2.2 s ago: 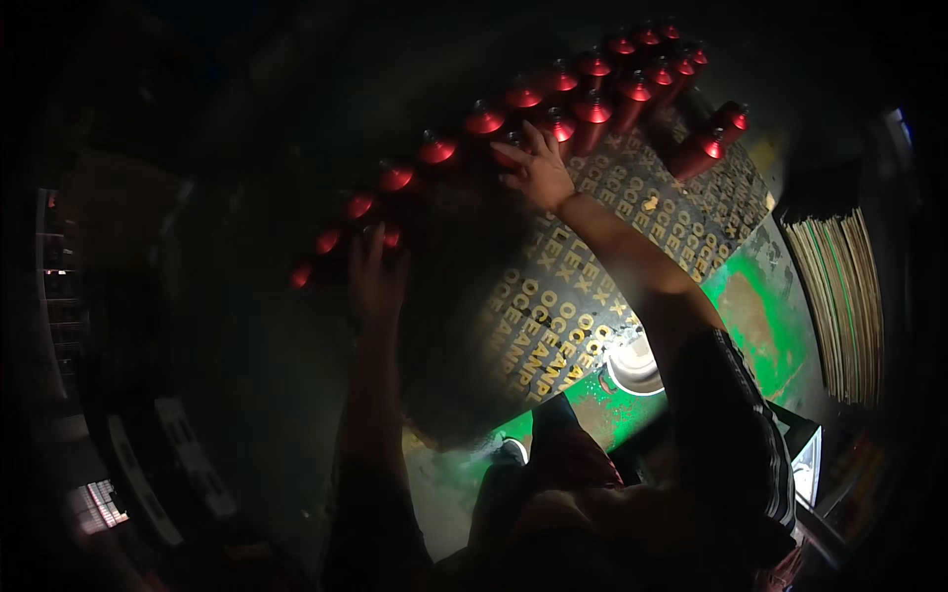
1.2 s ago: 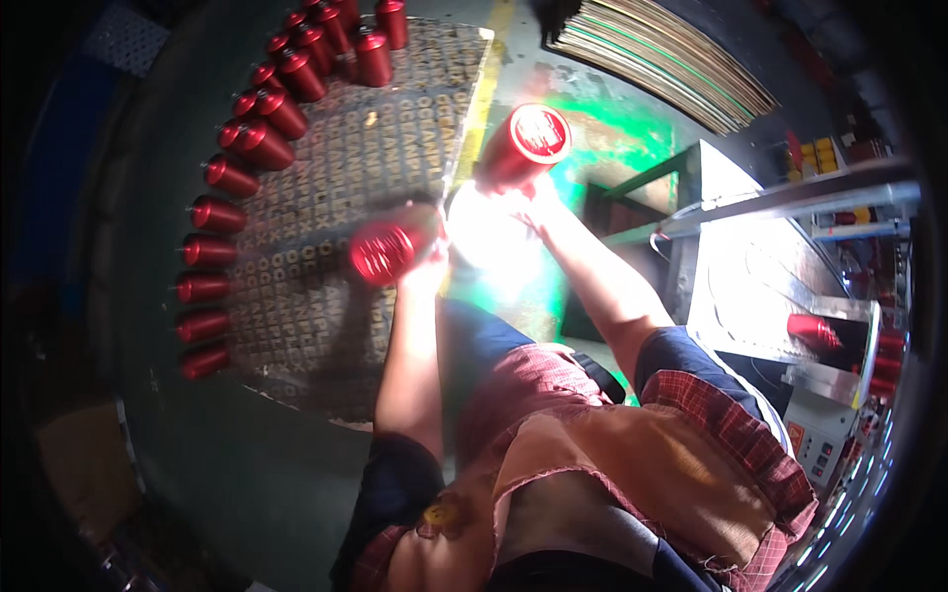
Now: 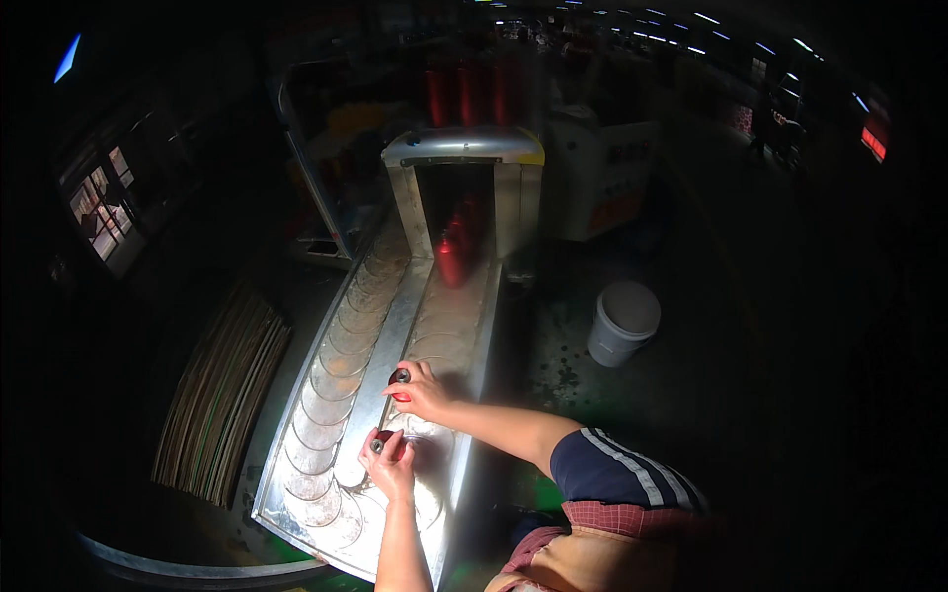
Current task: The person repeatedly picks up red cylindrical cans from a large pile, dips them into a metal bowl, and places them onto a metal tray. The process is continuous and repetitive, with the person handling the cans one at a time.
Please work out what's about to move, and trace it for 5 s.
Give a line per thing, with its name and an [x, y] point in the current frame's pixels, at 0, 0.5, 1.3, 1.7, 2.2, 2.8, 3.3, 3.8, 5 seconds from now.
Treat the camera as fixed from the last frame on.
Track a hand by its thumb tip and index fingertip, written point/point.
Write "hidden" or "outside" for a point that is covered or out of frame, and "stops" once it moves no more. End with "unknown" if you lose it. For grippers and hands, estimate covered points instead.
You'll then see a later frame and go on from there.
red metal can: [388, 448] [429, 382] hidden hidden hidden hidden hidden hidden hidden
red metal can: [403, 388] [437, 331] hidden hidden hidden hidden hidden hidden hidden
red metal can: outside outside outside hidden outside outside outside outside [488, 410]
red metal can: hidden hidden hidden hidden outside outside outside [418, 452] [496, 378]
left hand: [409, 449]/[400, 432] [417, 563]/[412, 554] outside outside outside outside outside [342, 575]/[333, 559] outside
right hand: [400, 406]/[385, 393] [465, 446]/[452, 440] outside outside outside outside [356, 577]/[354, 591] [417, 396]/[411, 378] [439, 570]/[423, 586]

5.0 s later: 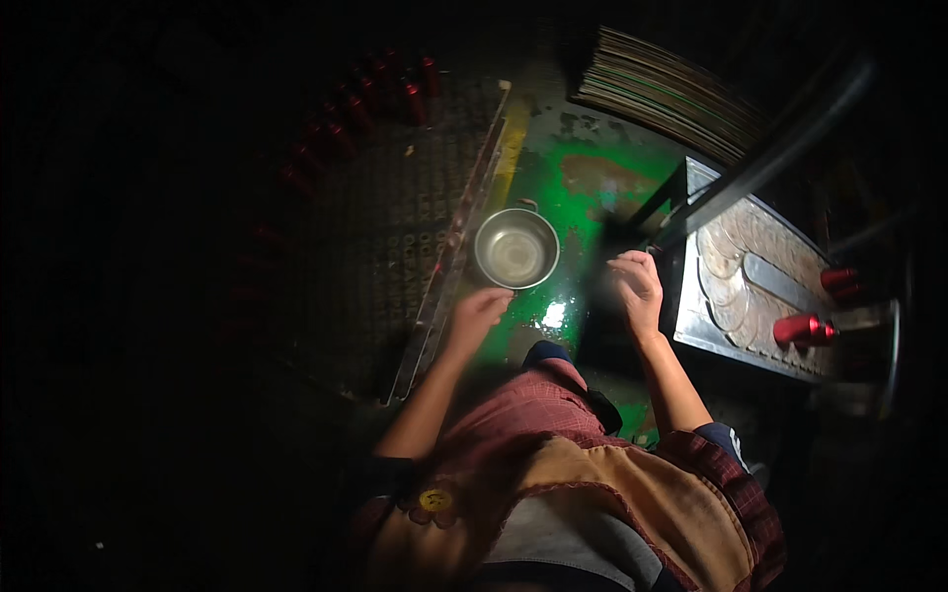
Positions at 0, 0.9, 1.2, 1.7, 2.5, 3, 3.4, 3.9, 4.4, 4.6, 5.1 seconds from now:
red metal can: hidden [276, 352] [280, 348] [417, 411] [598, 199] [643, 291] [824, 328] [848, 326] [840, 362] [840, 362] hidden
red metal can: hidden [291, 234] [297, 221] [514, 235] [678, 156] [771, 291] [836, 352] [848, 333] [854, 373] [854, 373] hidden
left hand: [497, 303]/[502, 296] [303, 340]/[286, 345] [308, 337]/[289, 340] [422, 377]/[405, 369] [556, 216]/[585, 204] [584, 255]/[605, 253] [796, 294]/[792, 278] [826, 339]/[835, 331] [695, 337]/[693, 331] [558, 347]/[556, 337] [280, 332]/[264, 328]
right hand: [614, 281]/[605, 266] [321, 240]/[295, 234] [328, 233]/[305, 226] [533, 184]/[526, 168] [660, 168]/[633, 168] [771, 284]/[751, 274] [833, 352]/[840, 344] [836, 327]/[845, 317] [756, 344]/[761, 335] [661, 340]/[657, 329] [349, 191]/[326, 177]

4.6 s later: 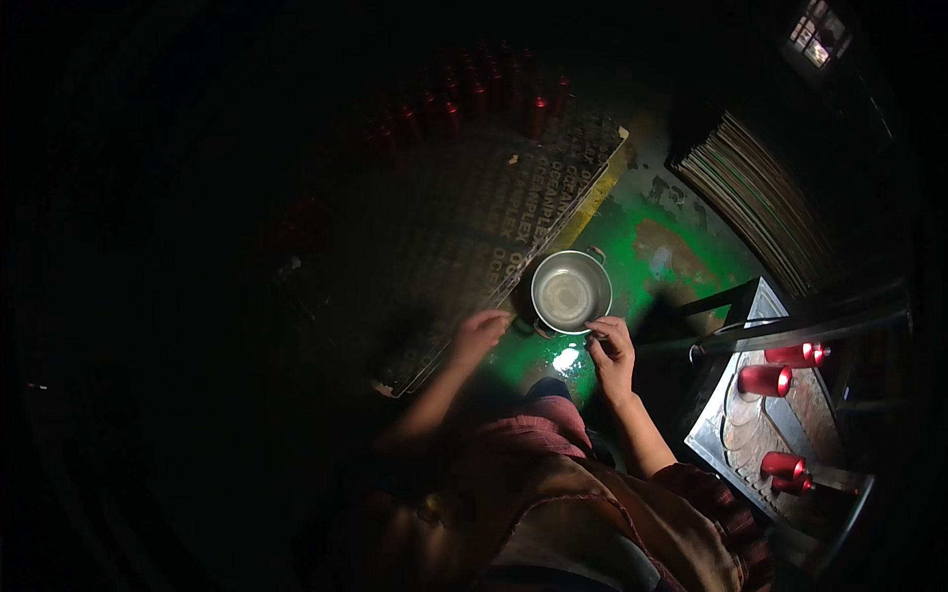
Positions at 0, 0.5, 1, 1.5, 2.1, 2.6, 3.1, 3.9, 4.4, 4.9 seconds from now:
red metal can: [305, 225] [305, 225] [285, 221] [432, 268] [562, 189] [570, 196] [724, 359] [792, 397] [787, 440] [787, 440]
red metal can: [395, 126] [395, 126] [377, 129] [552, 224] [670, 195] [708, 262] [787, 420] [827, 437] stops
red metal can: [827, 358] [827, 358] [827, 358] [827, 358] [827, 358] [827, 358] [827, 358] [807, 442] [816, 443] [793, 498]
left hand: [503, 321]/[506, 314] [291, 243]/[280, 236] [293, 233]/[282, 221] [388, 259]/[393, 245] [558, 197]/[579, 196] [559, 198]/[585, 201] [728, 318]/[731, 308] [777, 407]/[786, 402] [772, 416]/[785, 412] [514, 333]/[520, 327]
right hand: [592, 344]/[588, 329] [385, 149]/[371, 132] [379, 145]/[366, 133] [586, 204]/[589, 192] [676, 205]/[652, 192] [711, 260]/[691, 244] [786, 415]/[797, 409] [808, 432]/[810, 436] [815, 442]/[818, 445] [721, 339]/[722, 332]

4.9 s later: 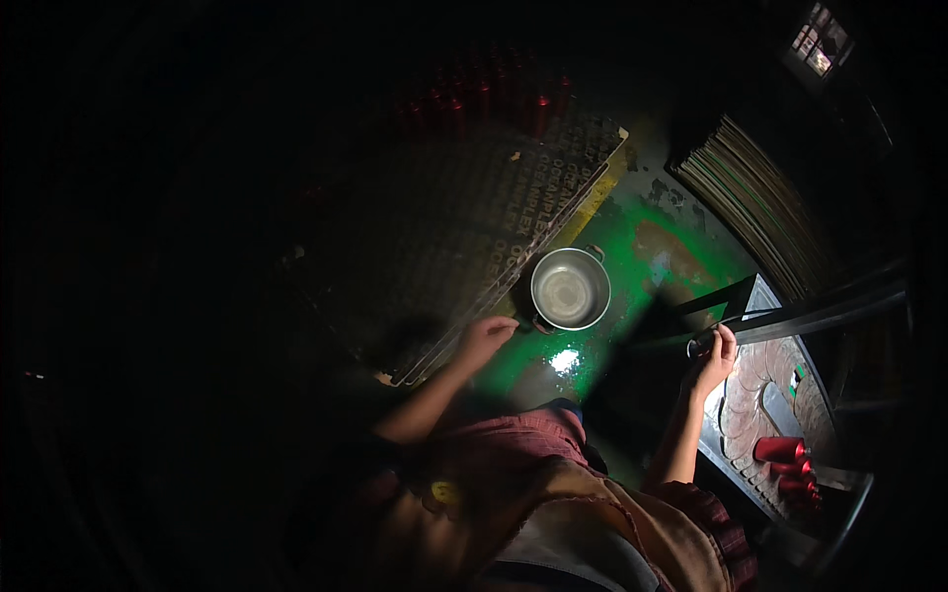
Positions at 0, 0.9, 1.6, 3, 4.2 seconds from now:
red metal can: hidden [305, 184] [413, 206] [645, 309] [824, 444]
red metal can: hidden [432, 86] [528, 161] [780, 426] [838, 448]
left hand: [512, 332]/[518, 326] [313, 189]/[299, 177] [372, 207]/[372, 200] [625, 262]/[635, 270] [710, 390]/[710, 389]
right hand: [716, 334]/[716, 327] [429, 108]/[423, 95] [564, 164]/[569, 158] [781, 446]/[780, 442] [757, 419]/[765, 411]

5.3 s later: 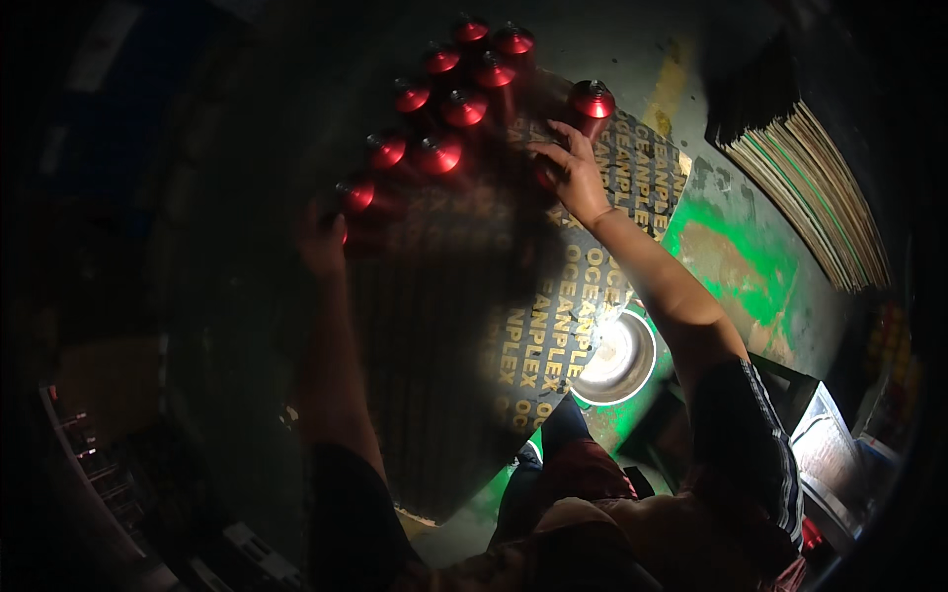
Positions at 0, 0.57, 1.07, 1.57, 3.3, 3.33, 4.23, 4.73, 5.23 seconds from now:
red metal can: [335, 231] [335, 245] [499, 355] [593, 421] hidden hidden hidden hidden hidden
red metal can: [552, 161] [551, 178] [673, 347] [720, 546] hidden hidden hidden hidden hidden
red metal can: [437, 158] [437, 158] [437, 158] hidden hidden hidden [439, 180] [540, 265] [675, 415]
red metal can: [590, 108] [590, 108] [590, 108] [590, 108] [590, 108] [590, 108] [583, 100] [626, 119] [717, 325]
left hand: [342, 218]/[312, 202] [340, 242]/[320, 228] [525, 362]/[553, 357] [618, 423]/[637, 412] [399, 486]/[401, 471] [391, 485]/[395, 471] [475, 148]/[443, 134] [535, 284]/[505, 287] [678, 385]/[669, 387]
right hand: [543, 170]/[528, 144] [540, 201]/[531, 173] [683, 353]/[658, 340] [718, 551]/[743, 527] [831, 499]/[839, 496] [836, 483]/[843, 480] [599, 129]/[578, 115] [622, 108]/[602, 100] [672, 327]/[671, 347]

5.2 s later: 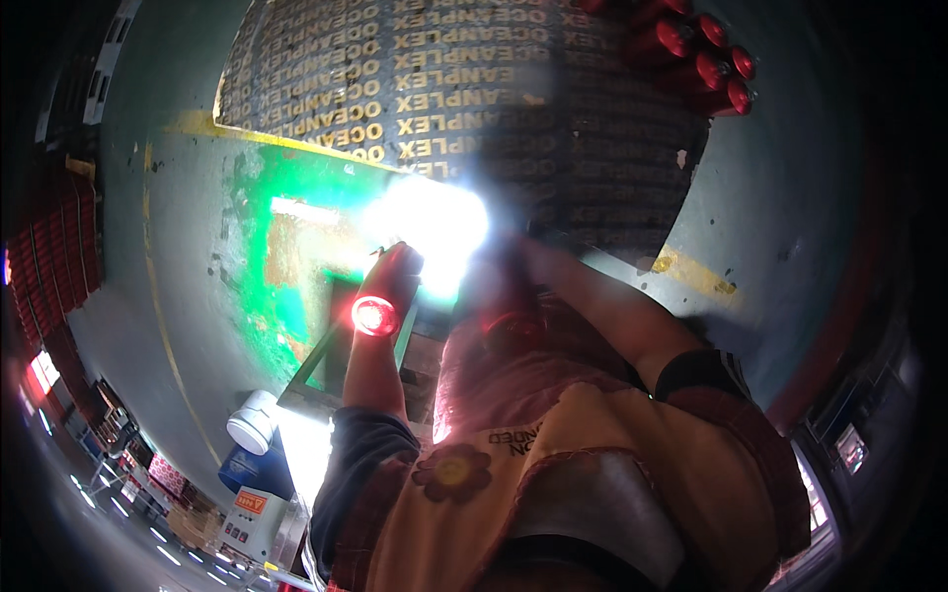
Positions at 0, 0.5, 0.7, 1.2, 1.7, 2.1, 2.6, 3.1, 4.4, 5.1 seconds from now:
red metal can: [385, 293] [377, 288] [352, 161] [373, 63] [369, 66] [369, 66] [369, 66] [369, 66] [407, 65] [547, 438]
red metal can: [507, 293] [464, 271] [486, 131] [493, 95] [493, 95] [493, 95] [493, 95] [493, 95] [549, 102] [602, 390]
red metal can: outside outside outside outside outside outside [343, 289] [365, 231] hidden [540, 484]
red metal can: outside outside outside outside outside outside [488, 292] [532, 205] [591, 138] [634, 382]
left hand: [422, 276]/[416, 268] [333, 261]/[345, 249] [345, 154]/[321, 139] [379, 45]/[362, 24] outside outside [357, 261]/[376, 248] [330, 227]/[323, 207] [410, 80]/[398, 61] [542, 483]/[533, 473]
right hand: [493, 237]/[471, 244] [466, 227]/[449, 218] [475, 155]/[460, 137] [527, 76]/[522, 36] outside [678, 4]/outside [489, 224]/[462, 242] [542, 198]/[534, 168] [553, 110]/[550, 91] [619, 383]/[613, 374]

